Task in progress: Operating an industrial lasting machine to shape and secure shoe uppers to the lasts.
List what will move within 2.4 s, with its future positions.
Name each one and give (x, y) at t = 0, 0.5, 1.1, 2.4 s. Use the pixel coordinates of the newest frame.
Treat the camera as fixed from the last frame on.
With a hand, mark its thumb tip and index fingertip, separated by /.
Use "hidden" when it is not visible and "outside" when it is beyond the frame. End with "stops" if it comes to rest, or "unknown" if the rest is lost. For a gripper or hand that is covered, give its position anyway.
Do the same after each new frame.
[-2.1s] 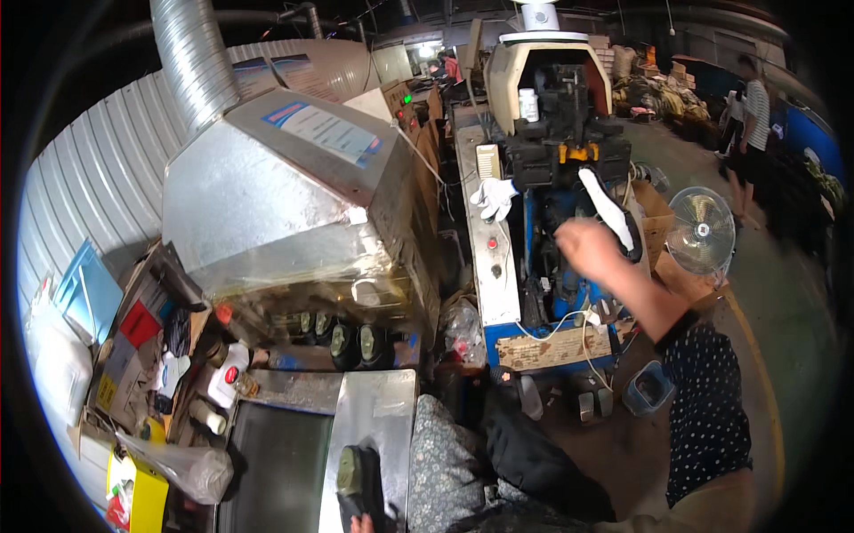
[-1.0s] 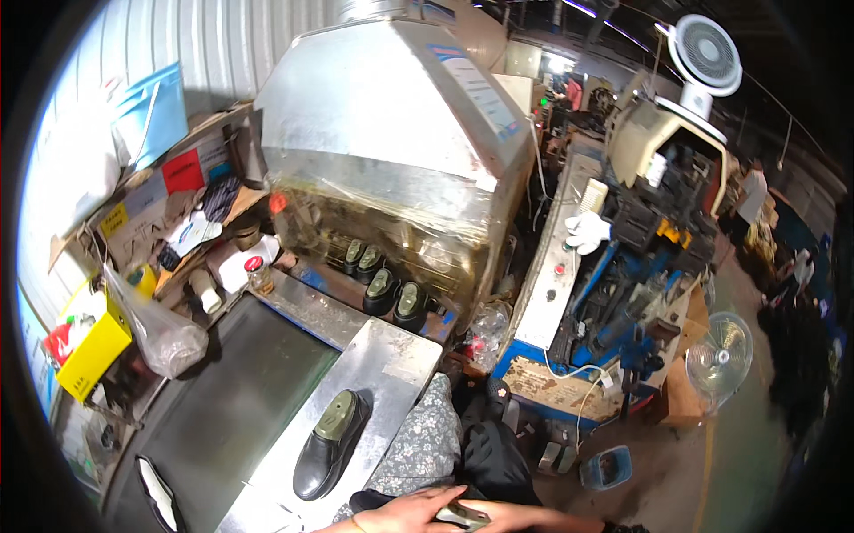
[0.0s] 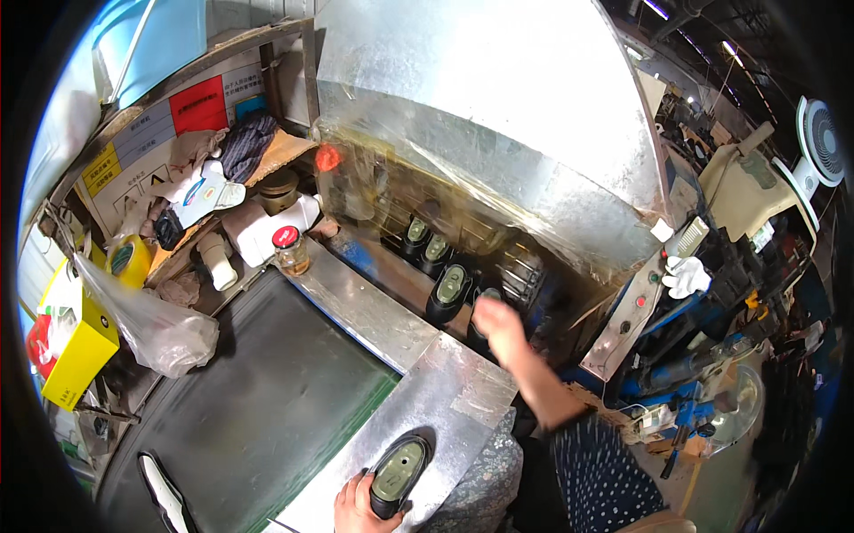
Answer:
black shoe on green last: (392, 480) (552, 469) (756, 354) (755, 334)
left hand: (399, 510)/(365, 478) (502, 531)/(503, 497) (446, 525)/(445, 517) outside/(466, 527)
right hand: (470, 320)/(473, 308) (564, 516)/(568, 459) (735, 388)/(755, 360) (736, 354)/(751, 332)

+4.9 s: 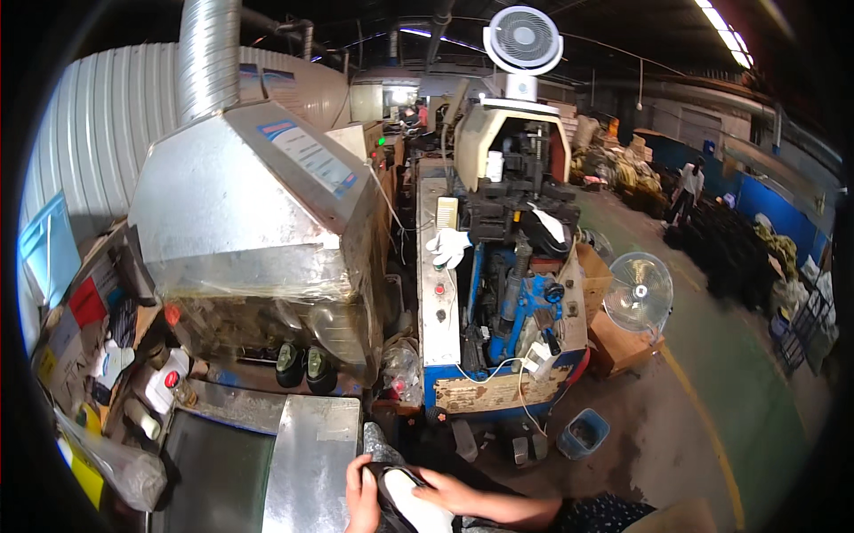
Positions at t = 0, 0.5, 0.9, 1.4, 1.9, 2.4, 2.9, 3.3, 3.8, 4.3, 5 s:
black shoe on green last: (546, 229) (546, 229) (546, 229) (546, 229) (546, 229) (546, 229) (546, 264) (513, 267) (351, 499) (247, 380) (264, 375)
black shoe on green last: (411, 501) (406, 503) (402, 507) (398, 509) (380, 503) (371, 486) (313, 504) (300, 492) (300, 492) (300, 492) (309, 497)
left hand: (376, 473)/(371, 454) (378, 475)/(364, 465) (378, 477)/(363, 466) (371, 476)/(359, 464) (354, 477)/(349, 486) (392, 525)/(354, 506) outside/(328, 532) (361, 514)/(350, 501) (302, 514)/(338, 497) (249, 394)/(235, 377) (332, 515)/(302, 497)
right hand: (411, 489)/(401, 467) (431, 460)/(398, 488) (404, 490)/(406, 485) (414, 499)/(413, 489) (382, 491)/(397, 475) (389, 475)/(383, 465) (535, 277)/(544, 248) (532, 309)/(533, 266) (410, 490)/(389, 480) (430, 492)/(423, 484) (479, 479)/(388, 528)

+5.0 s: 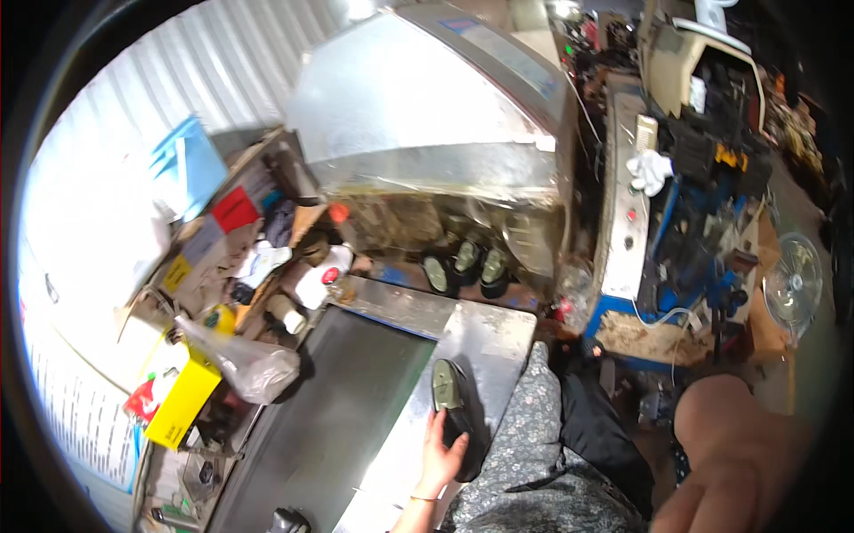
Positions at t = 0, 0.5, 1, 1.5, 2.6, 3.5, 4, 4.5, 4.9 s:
black shoe on green last: (455, 417) (449, 420) (446, 428) (677, 289) (754, 206) hidden hidden (740, 190) (740, 190)
black shoe on green last: (288, 522) (288, 522) (288, 522) hidden hidden (302, 513) (309, 463) (516, 440) (566, 470)
left hand: (467, 437)/(443, 412) (459, 420)/(424, 399) (458, 417)/(430, 400) (544, 452)/(546, 438) (546, 445)/(542, 440) outside (327, 497)/(307, 489) (471, 441)/(508, 439) (556, 384)/(569, 388)

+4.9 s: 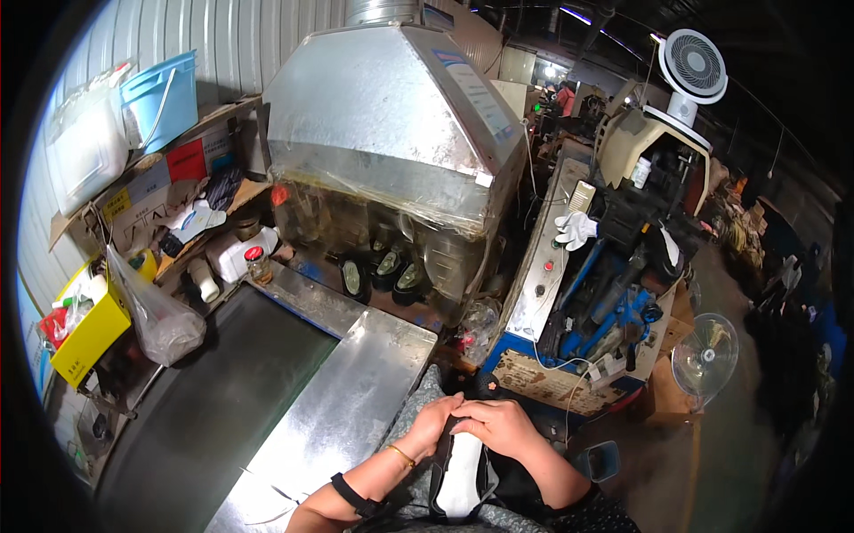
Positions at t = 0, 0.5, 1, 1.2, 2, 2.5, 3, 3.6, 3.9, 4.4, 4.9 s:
black shoe on green last: (664, 255) (664, 255) (664, 255) (664, 255) (664, 255) (664, 255) (662, 284) (662, 277) (499, 382) (450, 445) (371, 291)
black shoe on green last: (460, 466) (433, 454) (435, 454) (429, 452) (418, 445) (397, 422) (355, 408) (345, 413) stops
left hand: (455, 393)/(467, 400) (416, 417)/(409, 400) (425, 415)/(417, 402) (424, 417)/(416, 402) (405, 427)/(397, 440) (387, 449)/(383, 435) (375, 482)/(373, 460) (479, 447)/(478, 431) (455, 380)/(470, 380) (350, 394)/(340, 382) (335, 393)/(319, 374)
right hand: (455, 427)/(457, 410) (457, 431)/(442, 440) (439, 436)/(442, 448) (451, 462)/(448, 458) (424, 446)/(436, 430) (419, 426)/(427, 403) (647, 300)/(669, 280) (649, 333)/(678, 296) (529, 442)/(558, 378) (503, 439)/(485, 420) (372, 311)/(386, 287)

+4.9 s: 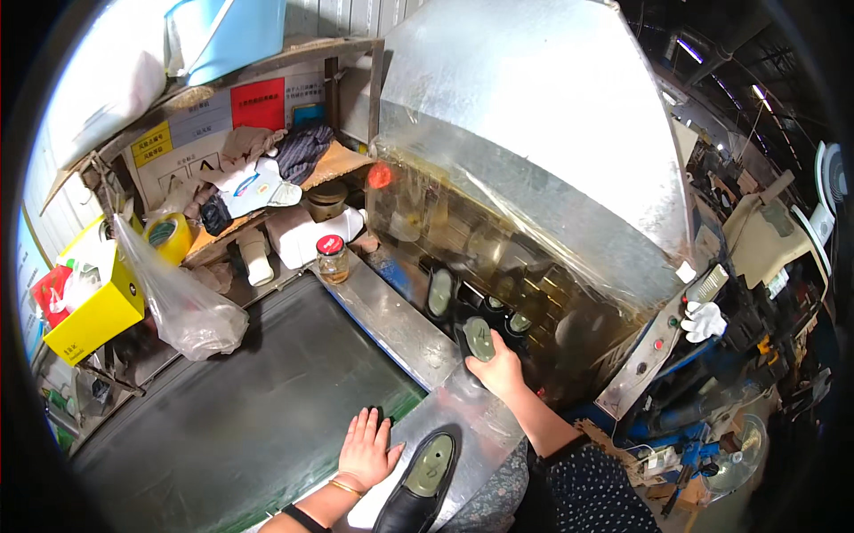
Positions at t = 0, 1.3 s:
black shoe on green last: (476, 333) (510, 371)
black shoe on green last: (419, 486) (514, 506)
left hand: (402, 448)/(386, 420) (486, 514)/(488, 497)
right hand: (473, 360)/(494, 331) outside/(528, 504)

